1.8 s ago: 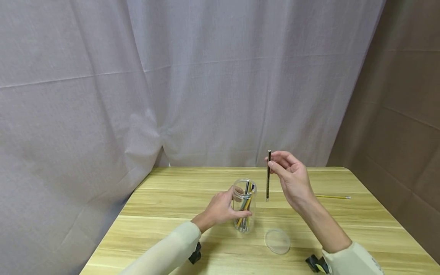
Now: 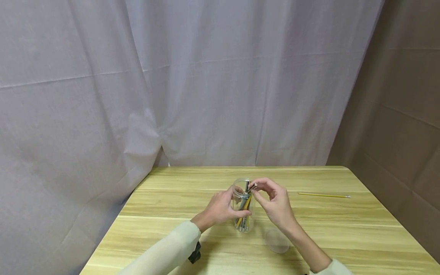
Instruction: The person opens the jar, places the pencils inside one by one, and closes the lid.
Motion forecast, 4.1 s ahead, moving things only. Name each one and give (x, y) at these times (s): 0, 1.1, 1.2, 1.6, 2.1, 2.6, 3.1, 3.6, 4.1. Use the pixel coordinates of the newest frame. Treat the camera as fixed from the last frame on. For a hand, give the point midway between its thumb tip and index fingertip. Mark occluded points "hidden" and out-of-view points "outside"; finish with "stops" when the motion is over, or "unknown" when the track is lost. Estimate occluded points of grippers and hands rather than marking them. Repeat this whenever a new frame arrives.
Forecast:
yellow pencil: (324, 195) (324, 195) (324, 195) (324, 195) (324, 195) (325, 195) (323, 200) (312, 205) (295, 197)
right hand: (258, 187) (286, 182) (291, 180) (311, 175) (317, 183) (317, 192) (312, 197) (299, 196) (288, 187)

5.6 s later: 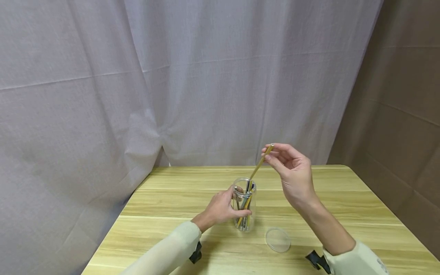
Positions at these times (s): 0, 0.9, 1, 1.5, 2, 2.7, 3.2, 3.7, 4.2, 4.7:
yellow pencil: (260, 164) (248, 192) (248, 194) hidden hidden hidden hidden hidden hidden hidden
right hand: (272, 153) (258, 183) (259, 185) (263, 186) (257, 188) (257, 193) (266, 194) (277, 221) (280, 240) (283, 229)

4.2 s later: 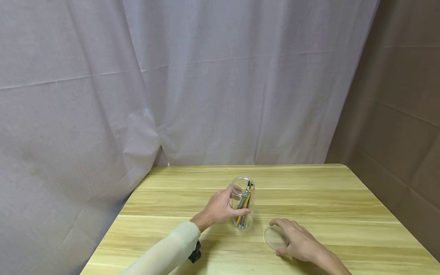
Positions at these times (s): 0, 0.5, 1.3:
round clear plastic lid: (276, 238) (279, 230) (269, 179)
right hand: (278, 238) (281, 227) (273, 178)

